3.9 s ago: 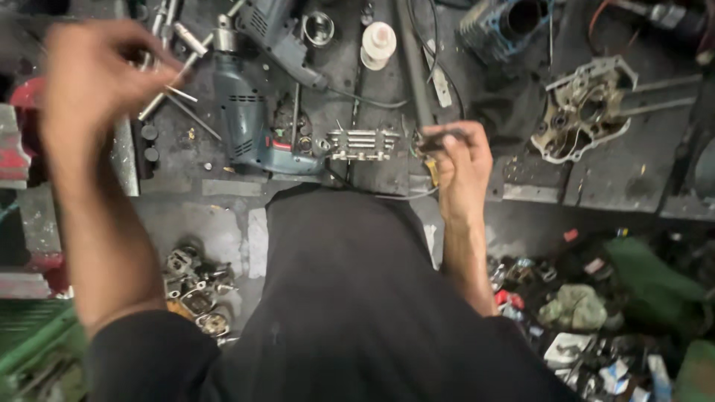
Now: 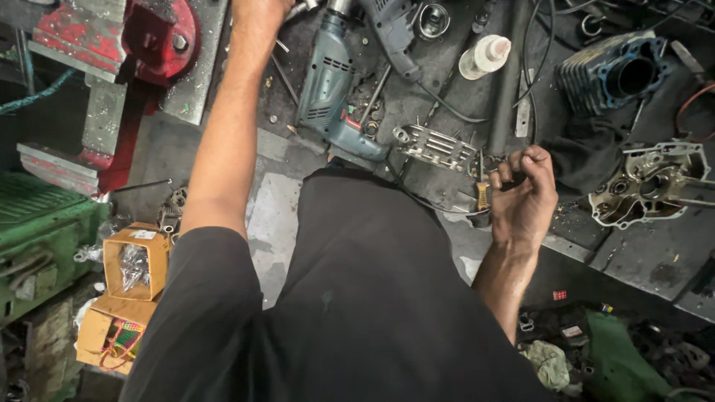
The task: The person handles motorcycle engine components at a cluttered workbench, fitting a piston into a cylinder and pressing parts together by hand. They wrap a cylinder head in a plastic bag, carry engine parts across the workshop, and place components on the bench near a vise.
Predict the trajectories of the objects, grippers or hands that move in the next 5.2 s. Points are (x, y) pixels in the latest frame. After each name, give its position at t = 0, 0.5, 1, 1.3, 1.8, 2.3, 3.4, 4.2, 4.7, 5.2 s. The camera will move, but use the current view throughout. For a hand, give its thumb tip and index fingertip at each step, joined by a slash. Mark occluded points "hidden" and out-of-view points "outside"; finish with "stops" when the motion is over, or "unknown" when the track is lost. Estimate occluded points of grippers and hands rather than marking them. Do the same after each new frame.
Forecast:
finned aluminium cylinder head: (438, 148) (438, 148) (438, 148) (438, 148) (438, 148) (438, 148) (430, 147) (420, 150) (424, 146) (447, 146)
short dark metal punch: (516, 176) (517, 174) (518, 165) (480, 131) hidden hidden hidden hidden hidden hidden
small round metal valve part: hidden hidden hidden (295, 84) (300, 155) (258, 153) hidden hidden hidden hidden
right hand: (527, 160)/(529, 154) (528, 162)/(529, 154) (523, 164)/(531, 148) (469, 143)/(475, 115) (228, 19)/(223, 6) outside (505, 222)/(524, 212) (496, 192)/(508, 178) (485, 178)/(491, 170) (505, 152)/(512, 148)

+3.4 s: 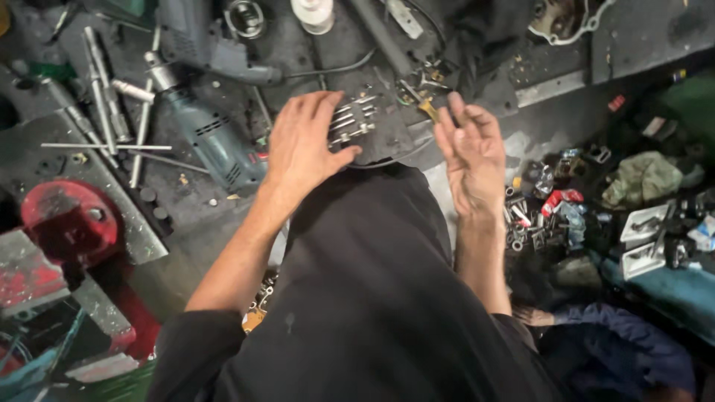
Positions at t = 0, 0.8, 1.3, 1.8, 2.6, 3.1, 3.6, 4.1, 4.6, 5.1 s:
finned aluminium cylinder head: (344, 121) (342, 129) (345, 121) (365, 102) (309, 129) (268, 167) (235, 215) (341, 152) (349, 135) (345, 133)
hammer with long grey handle: (378, 30) (378, 30) (378, 30) (378, 30) outside (397, 78) (369, 107) (354, 101) (359, 87) (359, 87)
left hand: (356, 154)/(338, 95) (316, 154)/(343, 140) (320, 145)/(338, 134) (336, 118)/(353, 109) (281, 168)/(302, 145) (252, 214)/(265, 190) (229, 261)/(232, 236) (312, 179)/(327, 167) (322, 144)/(340, 132) (293, 140)/(283, 123)
right hand: (457, 134)/(468, 110) (432, 110)/(433, 88) (413, 104)/(413, 93) (419, 59)/(423, 49) (459, 28)/(465, 33) (514, 116)/(504, 102) (457, 113)/(453, 100) (387, 93)/(393, 73) (380, 116)/(382, 118) (375, 110)/(381, 115)

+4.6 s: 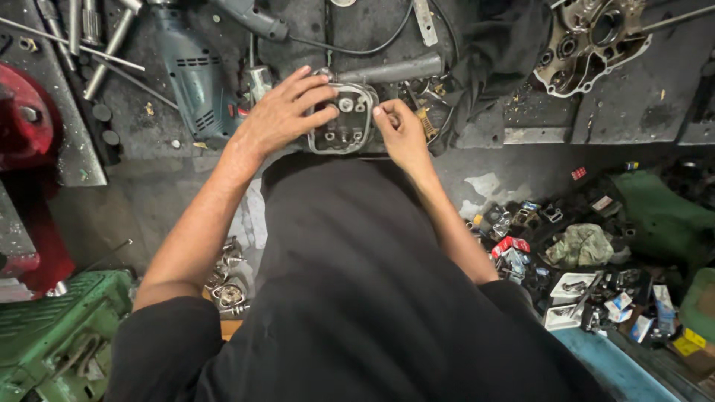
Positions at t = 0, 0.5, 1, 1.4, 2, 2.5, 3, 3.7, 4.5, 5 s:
small round metal valve part: hidden hidden hidden hidden (362, 127) (375, 104) (366, 130) (364, 144) (342, 100) (341, 101)
left hand: (311, 118)/(332, 112) (282, 103)/(277, 81) (265, 203)/(286, 209) (295, 209)/(290, 195) (360, 135)/(354, 125) (334, 111)/(333, 111) (333, 94)/(332, 96) (313, 102)/(303, 85) (335, 105)/(310, 67) (332, 100)/(302, 65)
right hand: (376, 112)/(377, 115) (372, 104)/(376, 110) (421, 80)/(419, 67) (402, 95)/(406, 80) (371, 126)/(379, 111) (378, 112)/(382, 97) (373, 133)/(374, 126) (368, 147)/(368, 141) (344, 113)/(350, 94) (344, 110)/(350, 98)

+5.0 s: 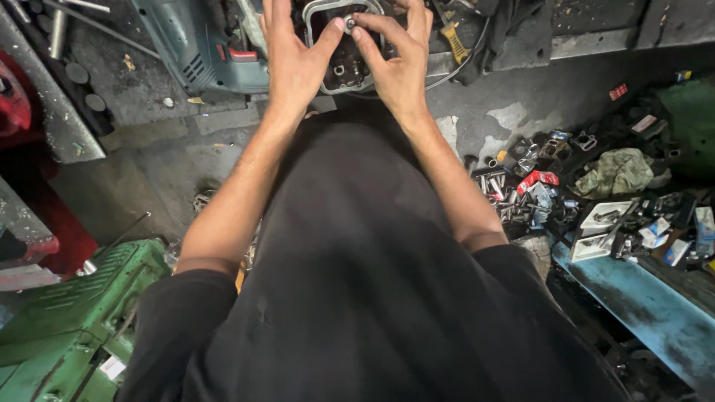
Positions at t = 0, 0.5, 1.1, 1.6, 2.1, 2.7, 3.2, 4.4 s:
left hand: (339, 23)/outside (340, 27)/outside (342, 28)/outside (339, 32)/outside (340, 37)/outside (345, 47)/outside (348, 47)/outside (355, 52)/outside
right hand: (355, 35)/(361, 17) (354, 37)/(359, 18) (359, 37)/(358, 16) (358, 38)/(358, 20) (369, 26)/outside (363, 37)/outside (361, 38)/outside (369, 30)/outside

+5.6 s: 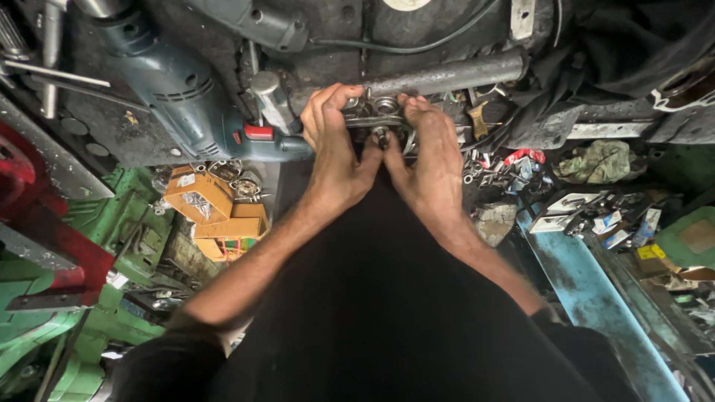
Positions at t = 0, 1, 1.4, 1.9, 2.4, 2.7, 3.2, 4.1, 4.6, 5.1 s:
left hand: (376, 140)/(354, 88) (370, 140)/(347, 88) (371, 130)/(351, 79) (333, 146)/(327, 97) (260, 198)/(262, 154) (264, 207)/(246, 177) (317, 211)/(335, 201) (556, 181)/(557, 174) (558, 157)/(555, 152) (582, 196)/(586, 189)
right hand: (393, 135)/(408, 108) (388, 134)/(410, 105) (388, 128)/(405, 90) (468, 134)/(478, 107) (455, 155)/(451, 133) (395, 182)/(397, 163) (367, 249)/(358, 222) outside unknown

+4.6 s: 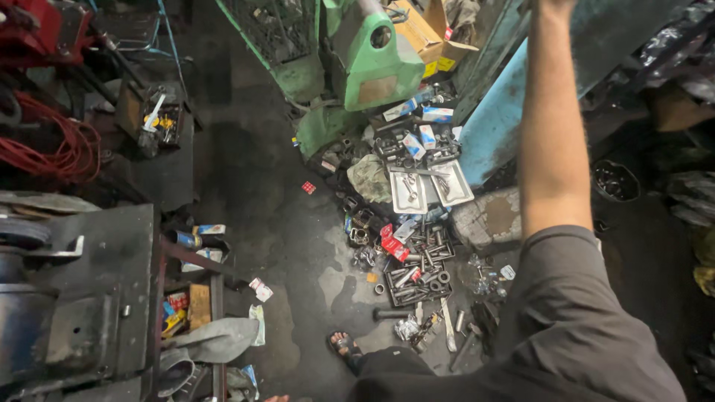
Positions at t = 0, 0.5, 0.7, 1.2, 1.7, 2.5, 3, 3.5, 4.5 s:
clear plastic bag: hidden hidden (354, 186) outside outside outside outside outside outside
left hand: (293, 378)/(294, 373) outside/(280, 393) outside outside outside outside outside outside outside

